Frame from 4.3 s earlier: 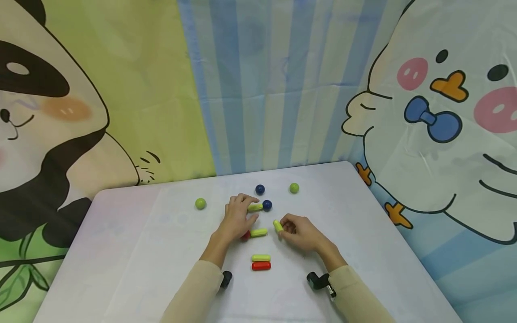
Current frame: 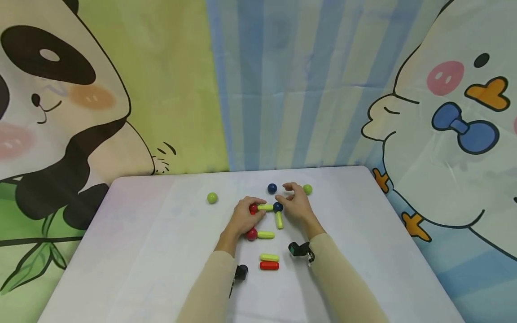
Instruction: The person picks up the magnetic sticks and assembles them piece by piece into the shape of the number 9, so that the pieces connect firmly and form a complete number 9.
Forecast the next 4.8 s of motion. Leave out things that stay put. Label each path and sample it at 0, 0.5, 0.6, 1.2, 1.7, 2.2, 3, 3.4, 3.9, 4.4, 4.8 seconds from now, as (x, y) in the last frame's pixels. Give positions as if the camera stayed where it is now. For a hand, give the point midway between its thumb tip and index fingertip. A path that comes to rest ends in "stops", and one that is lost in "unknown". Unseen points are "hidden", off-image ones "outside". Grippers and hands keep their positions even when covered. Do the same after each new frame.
blue magnetic ball: (272, 188) (272, 188) (272, 188) (273, 189) (279, 191) (285, 198) (285, 224) (282, 233) stops
left hand: (264, 208) (262, 213) (264, 214) (267, 231) (265, 235) (266, 238) (266, 235) (267, 235) (266, 235) (268, 236) (272, 238)
right hand: (278, 191) (271, 190) (270, 189) (267, 190) (275, 190) (282, 199) (283, 226) (280, 234) (280, 235) (280, 233) (279, 230)

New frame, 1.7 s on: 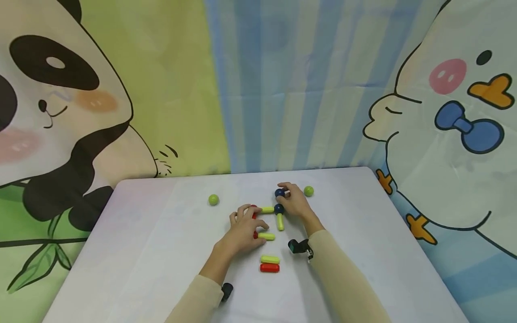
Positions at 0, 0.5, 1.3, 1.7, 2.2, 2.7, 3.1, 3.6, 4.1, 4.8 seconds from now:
blue magnetic ball: (279, 193) (286, 199) (285, 226) (282, 235) stops
right hand: (276, 191) (282, 200) (283, 227) (280, 235) (280, 236) (280, 235) (279, 232) (277, 220) stops

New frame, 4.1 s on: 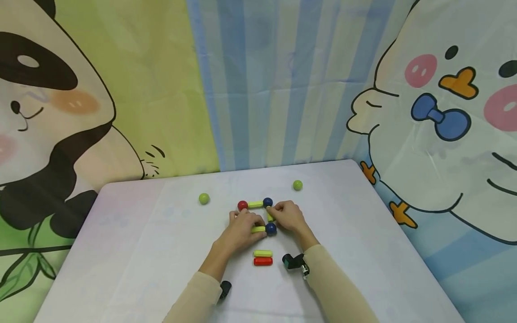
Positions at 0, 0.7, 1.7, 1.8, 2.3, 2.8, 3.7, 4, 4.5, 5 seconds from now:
left hand: (264, 233) (263, 229) (246, 221) stops
right hand: (268, 213) (268, 215) (269, 214) (269, 214) (268, 218) (260, 242) (256, 258) (256, 256) (260, 249) (265, 247)

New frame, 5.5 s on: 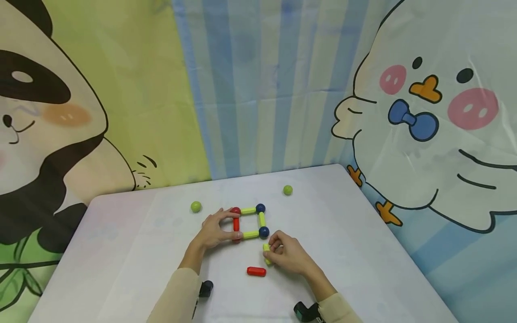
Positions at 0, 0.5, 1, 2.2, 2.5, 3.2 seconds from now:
yellow-green magnetic stick: (267, 254) (267, 249) (266, 245) stops
right hand: (264, 251) (265, 248) (263, 245) (262, 244) (262, 243) (275, 211)

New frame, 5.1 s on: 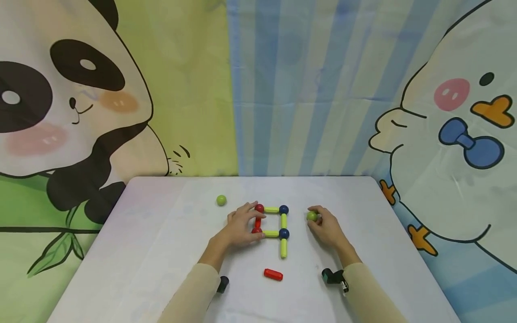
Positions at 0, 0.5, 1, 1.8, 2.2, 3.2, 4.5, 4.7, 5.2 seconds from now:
green magnetic ball: (312, 216) (310, 227) (311, 235) (308, 246) (304, 252) (293, 258) stops
left hand: (263, 228) (277, 238) (284, 243) (286, 244) (288, 241) (288, 240) (287, 233) (283, 230) (274, 237)
right hand: (308, 216) (307, 226) (307, 236) (303, 248) (301, 254) (293, 259) (287, 252) (284, 247) (284, 245)

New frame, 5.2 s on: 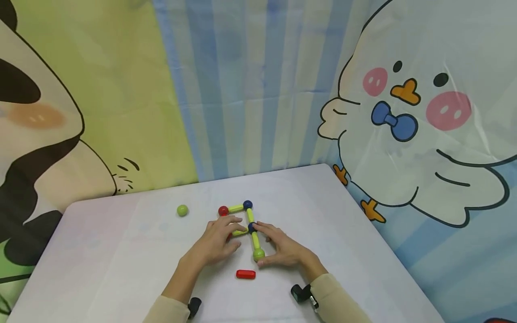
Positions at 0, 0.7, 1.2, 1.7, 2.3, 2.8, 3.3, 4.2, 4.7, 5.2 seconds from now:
red magnetic stick: (246, 274) (246, 274) (246, 274) (242, 267) (242, 259) stops
green magnetic ball: (183, 210) (183, 210) (183, 210) (183, 210) (183, 210) (183, 210) (183, 210) (183, 210) (188, 217) (196, 226)
left hand: (241, 239) (239, 269) (243, 278) (237, 271) (237, 264) (237, 263) (215, 236) (188, 215) (187, 217) (196, 226)
right hand: (253, 245) (253, 247) (254, 248) (253, 247) (252, 247) (252, 247) (251, 247) (242, 260) stops

